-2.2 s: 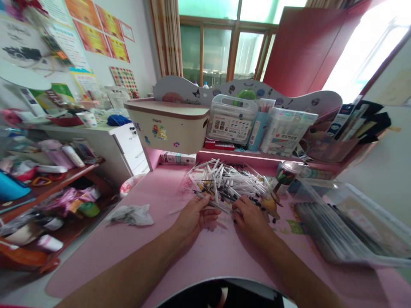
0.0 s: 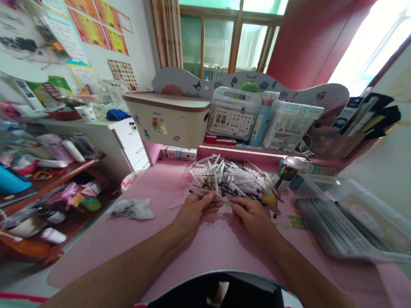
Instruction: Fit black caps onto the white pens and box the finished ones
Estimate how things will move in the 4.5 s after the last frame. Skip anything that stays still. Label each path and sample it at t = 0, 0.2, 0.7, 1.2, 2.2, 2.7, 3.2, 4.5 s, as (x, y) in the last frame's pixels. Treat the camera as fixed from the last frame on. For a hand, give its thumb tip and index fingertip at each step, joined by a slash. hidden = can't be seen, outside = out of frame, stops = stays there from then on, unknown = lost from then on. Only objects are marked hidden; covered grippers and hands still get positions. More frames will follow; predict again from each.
white pen: (215, 198) (214, 198) (215, 199) (216, 203) (355, 199) hidden hidden hidden
left hand: (217, 193)/(215, 196) (218, 194)/(216, 197) (220, 195)/(217, 197) (226, 201)/(223, 203) (220, 202)/(217, 191) (217, 197)/(215, 189) (209, 190)/(207, 182) (200, 180)/(198, 177)
right hand: (231, 204)/(224, 204) (231, 205)/(224, 204) (229, 205)/(225, 205) (228, 211)/(221, 211) (359, 204)/(357, 204) unknown

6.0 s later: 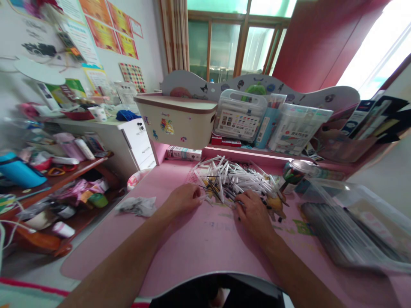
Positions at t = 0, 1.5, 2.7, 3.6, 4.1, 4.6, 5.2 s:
white pen: hidden (200, 202) (200, 202) (194, 197) (206, 193) (218, 205) (220, 207)
left hand: (198, 201)/(198, 201) (210, 187)/(210, 188) (210, 187)/(208, 188) (202, 182)/(203, 183) (212, 190)/(211, 190) (225, 210)/(225, 204) (225, 211)/(225, 209)
right hand: (239, 203)/(234, 204) (219, 207)/(215, 204) (228, 207)/(224, 207) (231, 213)/(231, 217) (237, 207)/(240, 205) (245, 192)/(246, 191) (233, 201)/(233, 198)

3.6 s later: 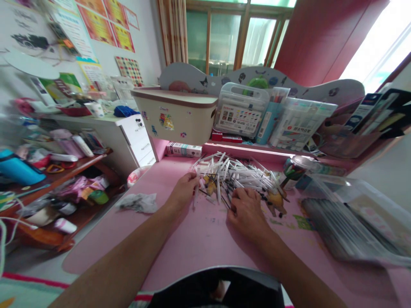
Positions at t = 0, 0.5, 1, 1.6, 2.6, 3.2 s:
white pen: (195, 193) (206, 190) (219, 202) (221, 204) stops
left hand: (203, 178)/(203, 179) (213, 186)/(211, 187) (226, 206)/(226, 200) (226, 207)/(226, 205) (226, 204)/(231, 197) (222, 210)/(231, 202)
right hand: (232, 209)/(231, 213) (238, 203)/(241, 201) (246, 188)/(247, 187) (235, 197)/(234, 194) (239, 206)/(237, 204) (236, 206)/(233, 204)

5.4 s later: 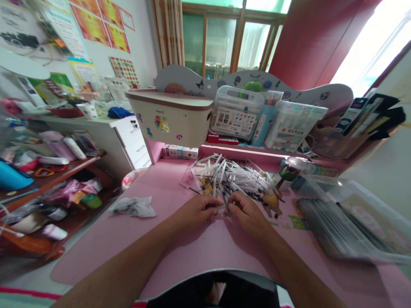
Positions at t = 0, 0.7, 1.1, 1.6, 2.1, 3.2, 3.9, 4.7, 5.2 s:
white pen: (220, 208) (191, 189) (188, 190) (195, 186) (202, 185) (210, 192) (217, 197) hidden hidden
left hand: (217, 215)/(225, 216) (199, 175)/(201, 172) (195, 175)/(197, 175) (196, 179)/(197, 178) (200, 182)/(204, 181) (209, 187)/(210, 189) (224, 198)/(221, 199) (221, 197)/(219, 192) (217, 193)/(216, 191)
right hand: (231, 205)/(229, 208) (240, 193)/(237, 190) (210, 220)/(202, 205) (212, 218)/(210, 222) (238, 188)/(238, 189) (228, 197)/(231, 198) (223, 206)/(223, 205) (358, 200)/(353, 194) (351, 214)/(359, 221)

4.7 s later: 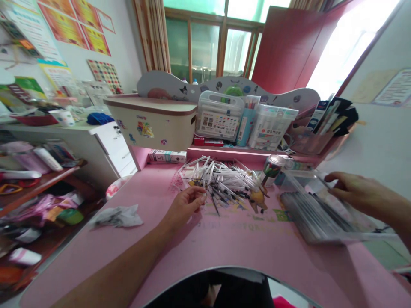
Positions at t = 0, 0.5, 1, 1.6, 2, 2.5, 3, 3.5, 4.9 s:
white pen: hidden hidden hidden hidden (196, 192) (190, 210) (192, 210) (199, 226) (200, 214)
left hand: (207, 198)/(206, 193) (204, 194)/(203, 193) (204, 197)/(205, 195) (212, 202)/(211, 198) (202, 189)/(202, 193) (197, 187)/(201, 191) (200, 190)/(203, 193) (213, 207)/(215, 201) (208, 204)/(213, 198)
right hand: (328, 189)/(324, 185) (325, 203)/(331, 208) (257, 200)/(255, 206) (235, 197)/(234, 201) (227, 203)/(223, 207) (235, 195)/(232, 193) (214, 209)/(212, 210) (231, 194)/(230, 191) (239, 192)/(236, 192)

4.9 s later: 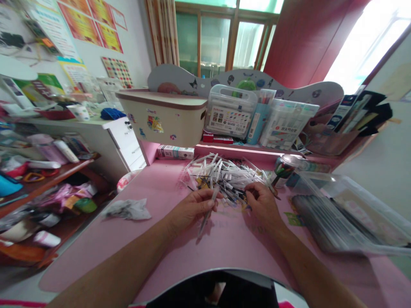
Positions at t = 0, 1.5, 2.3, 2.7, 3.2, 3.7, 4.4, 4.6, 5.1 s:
white pen: (208, 213) (211, 220) (210, 223) (210, 223) (210, 223) (211, 223) (214, 221) (214, 221) (208, 208)
left hand: (217, 203)/(221, 197) (224, 218)/(227, 206) (226, 222)/(230, 215) (226, 224)/(230, 219) (226, 224)/(230, 221) (226, 225)/(230, 221) (225, 226)/(229, 220) (225, 229)/(229, 223) (214, 194)/(212, 192)
right hand: (248, 192)/(245, 191) (231, 202)/(230, 198) (230, 207)/(228, 206) (230, 206)/(230, 209) (231, 207)/(231, 207) (231, 207)/(233, 213) (230, 206)/(236, 216) (229, 206)/(237, 217) (231, 203)/(225, 199)

